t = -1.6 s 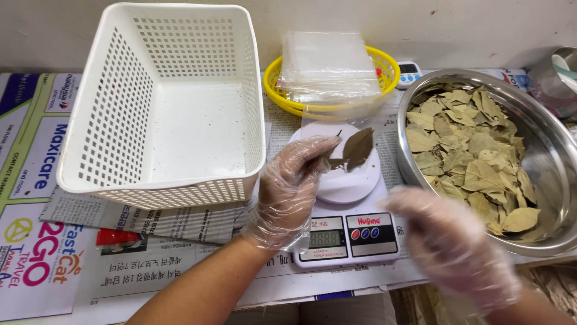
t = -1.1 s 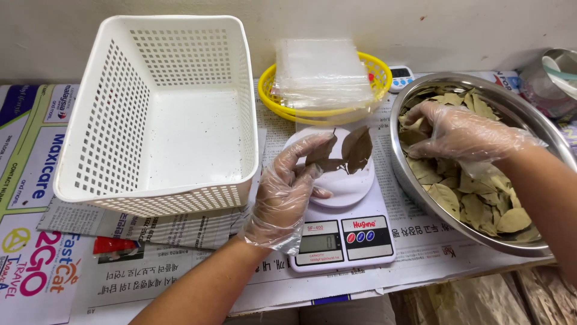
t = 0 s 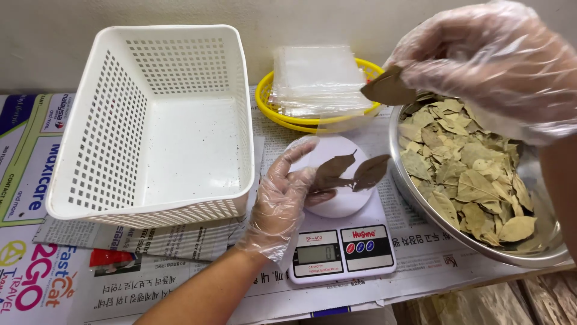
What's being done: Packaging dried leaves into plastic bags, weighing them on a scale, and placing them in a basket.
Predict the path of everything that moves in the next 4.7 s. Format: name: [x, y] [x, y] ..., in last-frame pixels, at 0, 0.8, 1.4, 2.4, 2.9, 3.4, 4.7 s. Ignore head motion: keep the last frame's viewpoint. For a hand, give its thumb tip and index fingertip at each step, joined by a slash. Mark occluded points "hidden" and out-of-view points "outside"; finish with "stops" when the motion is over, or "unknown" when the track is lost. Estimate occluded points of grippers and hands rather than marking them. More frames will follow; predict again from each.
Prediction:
clear plastic bag of bay leaves: [347, 162] [356, 162] [365, 170] [350, 166] [348, 159] [333, 171] [336, 171]
dark dried bay leaf: [389, 88] [396, 110] [394, 105] [358, 164] [359, 160] hidden hidden
left hand: [313, 170]/[313, 144] [319, 174]/[324, 148] [325, 178]/[332, 153] [317, 174]/[324, 151] [331, 183]/[317, 159] [341, 195]/[318, 165] [300, 176]/[303, 151]
right hand: [405, 81]/[402, 68] [402, 106]/[403, 91] [396, 92]/[403, 83] [359, 150]/[361, 144] [399, 125]/[373, 136] [352, 165]/[318, 174] [357, 130]/[347, 109]

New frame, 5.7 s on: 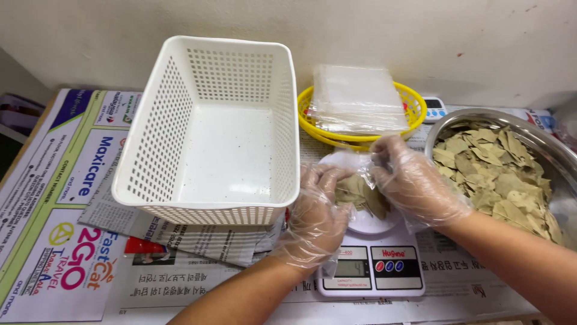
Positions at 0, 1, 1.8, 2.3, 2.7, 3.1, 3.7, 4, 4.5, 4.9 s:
clear plastic bag of bay leaves: [359, 186] [218, 50] [217, 82] [221, 83] [218, 84] [219, 84] [227, 86] stops
clear plastic bag for bay leaves: hidden hidden hidden hidden hidden hidden hidden hidden [364, 99] [348, 94]
left hand: [348, 207]/[353, 170] [344, 207]/[365, 193] [343, 194]/[357, 187] [345, 186]/[358, 179] [338, 195]/[358, 183] [342, 198]/[359, 189] [350, 189]/[365, 177] [360, 202]/[367, 158] [374, 126]/[371, 99] [355, 105]/[351, 107]
right hand: [371, 173]/[374, 151] [301, 19]/[284, 5] [236, 57]/[237, 63] [251, 42]/[236, 43] [254, 56]/[251, 48] [238, 74]/[244, 43] [293, 89]/[289, 30] [506, 232]/[491, 190] [503, 263]/[491, 217] [503, 258]/[489, 215]

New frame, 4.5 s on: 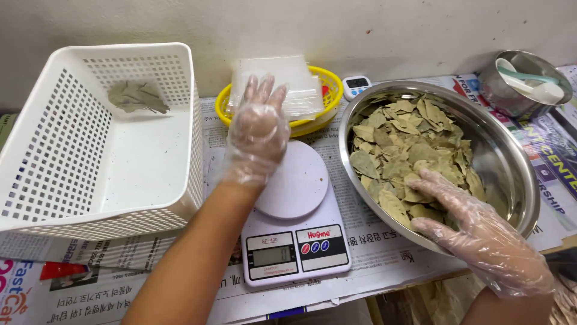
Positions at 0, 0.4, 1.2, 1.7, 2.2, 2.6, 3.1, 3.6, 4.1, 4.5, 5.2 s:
clear plastic bag for bay leaves: [273, 88] [274, 86] [395, 126] [406, 159] [384, 164] [380, 159] [388, 150] [393, 161] [383, 138] [383, 134] [361, 117]
rounded green bay leaf: hidden hidden hidden hidden hidden [412, 98] [395, 114] [374, 143] [371, 118] [369, 125] [344, 119]
left hand: [287, 113]/[283, 87] [281, 95]/[281, 98] [378, 101]/[375, 107] [392, 133]/[385, 140] [370, 131]/[366, 145] [360, 128]/[361, 140] [352, 124]/[360, 136] [362, 169]/[363, 132] [368, 133]/[362, 119] [378, 140]/[374, 119] [350, 122]/[354, 127]
right hand: [415, 225]/[406, 183] [416, 221]/[406, 182] [428, 158]/[448, 70] [428, 110]/[429, 142] [419, 160]/[420, 153] [429, 87]/[429, 85] [416, 102]/[422, 102] [393, 127]/[396, 125] [396, 103]/[400, 104] [390, 109]/[389, 110] [412, 134]/[412, 112]

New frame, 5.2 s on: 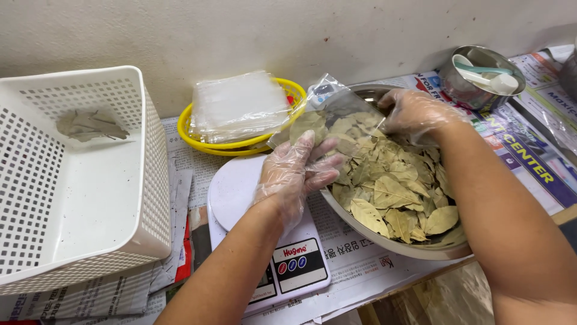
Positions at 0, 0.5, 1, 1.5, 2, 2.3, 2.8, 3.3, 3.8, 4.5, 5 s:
clear plastic bag for bay leaves: [325, 126] [328, 123] [327, 124] [326, 123] [323, 123] [325, 121] [328, 121] [330, 121] [333, 123] [342, 130] [343, 130]
rounded green bay leaf: [308, 129] [310, 128] [310, 128] [309, 126] [308, 125] [309, 127] [310, 126] [310, 126] [312, 128] [322, 130] [321, 129]
bunch of dried bay leaves with stem: hidden hidden hidden hidden hidden hidden hidden [384, 158] [409, 100] [402, 90] [397, 93]
left hand: [314, 132]/[319, 136] [316, 137]/[320, 134] [316, 136]/[320, 133] [316, 135]/[323, 134] [315, 134]/[329, 138] [319, 134]/[329, 141] [318, 135]/[330, 142] [317, 134]/[331, 141] [319, 137]/[332, 143] [327, 140]/[333, 141] [325, 139]/[333, 143]
right hand: [381, 137]/[380, 114] [392, 111]/[398, 109] [375, 123]/[378, 120] [398, 122]/[396, 117] [388, 107]/[387, 84] [374, 161]/[364, 141] [381, 160]/[370, 139] [389, 179]/[387, 167] [412, 93]/[423, 89] [401, 75]/[427, 47] [399, 80]/[419, 52]

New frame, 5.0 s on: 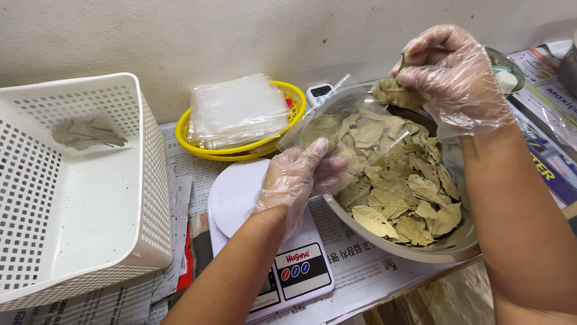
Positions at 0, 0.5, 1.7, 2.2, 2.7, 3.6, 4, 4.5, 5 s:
clear plastic bag for bay leaves: [343, 133] [342, 133] [342, 136] [337, 136] [334, 136] [333, 142] [331, 140] [327, 134] [329, 133]
rounded green bay leaf: [321, 132] [321, 132] [322, 136] [318, 136] [318, 133] [319, 134] [316, 130] [304, 126] [307, 128]
bunch of dried bay leaves with stem: [397, 94] [396, 105] [366, 123] [339, 145] [343, 148] [335, 155] [337, 154] [329, 151] [329, 150]
left hand: [325, 142]/[333, 146] [322, 140]/[337, 151] [324, 145]/[333, 140] [320, 135]/[325, 131] [316, 137]/[329, 137] [315, 136]/[323, 129] [311, 133]/[322, 124] [304, 125]/[305, 119] [303, 129]/[304, 120]
right hand: [399, 81]/[418, 53] [393, 93]/[401, 62] [372, 96]/[385, 83] [350, 128]/[353, 125] [359, 135]/[364, 132] [358, 147]/[364, 148] [367, 140]/[372, 136] [354, 149]/[359, 142] [376, 124]/[372, 123]

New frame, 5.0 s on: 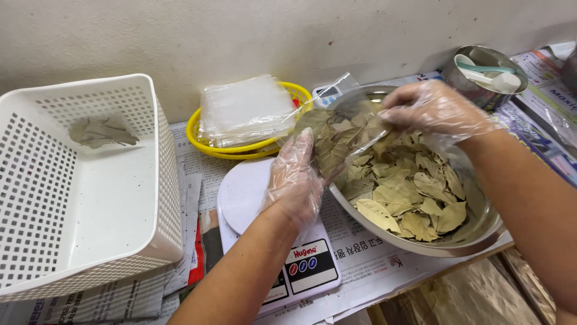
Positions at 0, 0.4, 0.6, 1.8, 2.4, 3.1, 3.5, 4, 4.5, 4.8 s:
clear plastic bag for bay leaves: [335, 131] [336, 131] [339, 133] [334, 132] [339, 136] [339, 129] [335, 128] [331, 128] [302, 124] [265, 142]
rounded green bay leaf: [314, 125] [316, 126] [320, 126] [317, 126] [320, 128] [316, 127] [316, 127] [310, 127] [278, 125] [245, 141]
small bunch of dried bay leaves: [388, 135] [397, 123] [404, 120] [353, 124] [355, 135] [357, 133] [351, 127] [352, 133] [324, 133] [289, 151]
left hand: [310, 127]/[310, 118] [312, 131]/[315, 119] [314, 132]/[318, 122] [313, 133]/[320, 125] [320, 134]/[325, 124] [318, 135]/[318, 126] [323, 137]/[321, 126] [321, 136]/[319, 118] [286, 138]/[285, 122] [249, 151]/[259, 131]
right hand: [381, 122]/[377, 121] [404, 120]/[404, 114] [408, 109]/[407, 109] [356, 119]/[356, 101] [348, 117]/[350, 108] [382, 112]/[375, 104] [372, 122]/[380, 116] [425, 62]/[424, 65] [346, 110]/[334, 100] [297, 129]/[300, 120]

